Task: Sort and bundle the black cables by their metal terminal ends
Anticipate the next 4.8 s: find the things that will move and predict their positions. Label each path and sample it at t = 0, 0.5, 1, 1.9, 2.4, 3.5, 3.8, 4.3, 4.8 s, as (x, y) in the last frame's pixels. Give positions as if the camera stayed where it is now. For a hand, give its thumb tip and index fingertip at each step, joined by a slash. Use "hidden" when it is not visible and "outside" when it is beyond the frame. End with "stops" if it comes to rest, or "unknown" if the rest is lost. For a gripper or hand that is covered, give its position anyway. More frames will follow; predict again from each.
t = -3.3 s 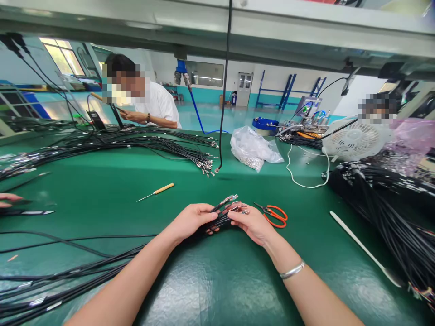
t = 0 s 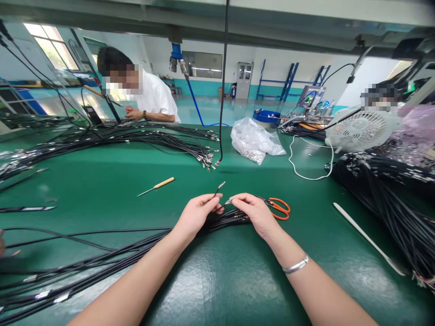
bundle of black cables with metal terminals: (133, 254) (129, 256) (127, 257) (129, 256) (134, 253) (140, 250) (140, 251) (142, 251) (136, 251)
left hand: (221, 199)/(223, 196) (227, 207)/(230, 206) (230, 209)/(229, 207) (229, 206)/(229, 209) (225, 202)/(226, 201) (231, 207)/(236, 203) (229, 206)/(234, 203) (229, 207)/(232, 207) (228, 207)/(230, 205)
right hand: (234, 200)/(231, 200) (233, 205)/(231, 203) (232, 205)/(232, 206) (233, 205)/(231, 205) (248, 191)/(243, 189) (239, 202)/(240, 201) (240, 202)/(239, 198) (239, 201)/(238, 200) (236, 206)/(233, 200)

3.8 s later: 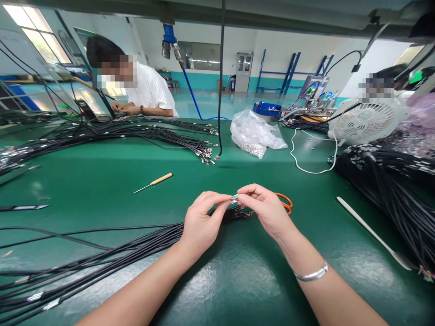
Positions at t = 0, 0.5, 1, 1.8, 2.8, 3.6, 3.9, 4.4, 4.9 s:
bundle of black cables with metal terminals: (133, 253) (135, 252) (127, 253) (131, 253) (133, 249) (123, 253) (123, 253) (125, 255) (121, 255)
left hand: (229, 203)/(234, 200) (229, 204)/(232, 204) (227, 204)/(230, 201) (228, 203)/(230, 201) (231, 221)/(227, 205) (225, 206)/(221, 211) (225, 207)/(221, 211) (223, 204)/(221, 201) (223, 212)/(222, 210)
right hand: (240, 198)/(240, 194) (239, 197)/(239, 196) (236, 202)/(233, 196) (236, 198)/(233, 195) (251, 189)/(247, 192) (246, 213)/(240, 205) (240, 210)/(239, 211) (241, 206)/(240, 203) (241, 203)/(241, 203)

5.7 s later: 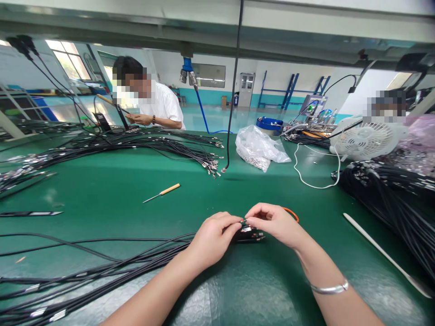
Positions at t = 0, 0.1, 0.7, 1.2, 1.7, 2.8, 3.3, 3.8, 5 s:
bundle of black cables with metal terminals: (139, 264) (139, 263) (147, 262) (141, 263) (168, 260) (186, 254) (187, 255) (187, 255) (177, 258)
left hand: (240, 224)/(248, 223) (239, 224)/(247, 223) (238, 221)/(247, 218) (233, 225)/(239, 225) (229, 232)/(235, 236) (231, 233)/(238, 234) (234, 235)/(238, 234) (232, 235)/(238, 234) (231, 233)/(236, 234)
right hand: (248, 221)/(248, 221) (248, 221)/(248, 221) (247, 219)/(246, 216) (250, 208)/(249, 210) (218, 176)/(219, 176) (218, 175)/(219, 176) (218, 176)/(219, 175) (218, 176)/(218, 176) (216, 177)/(217, 182)

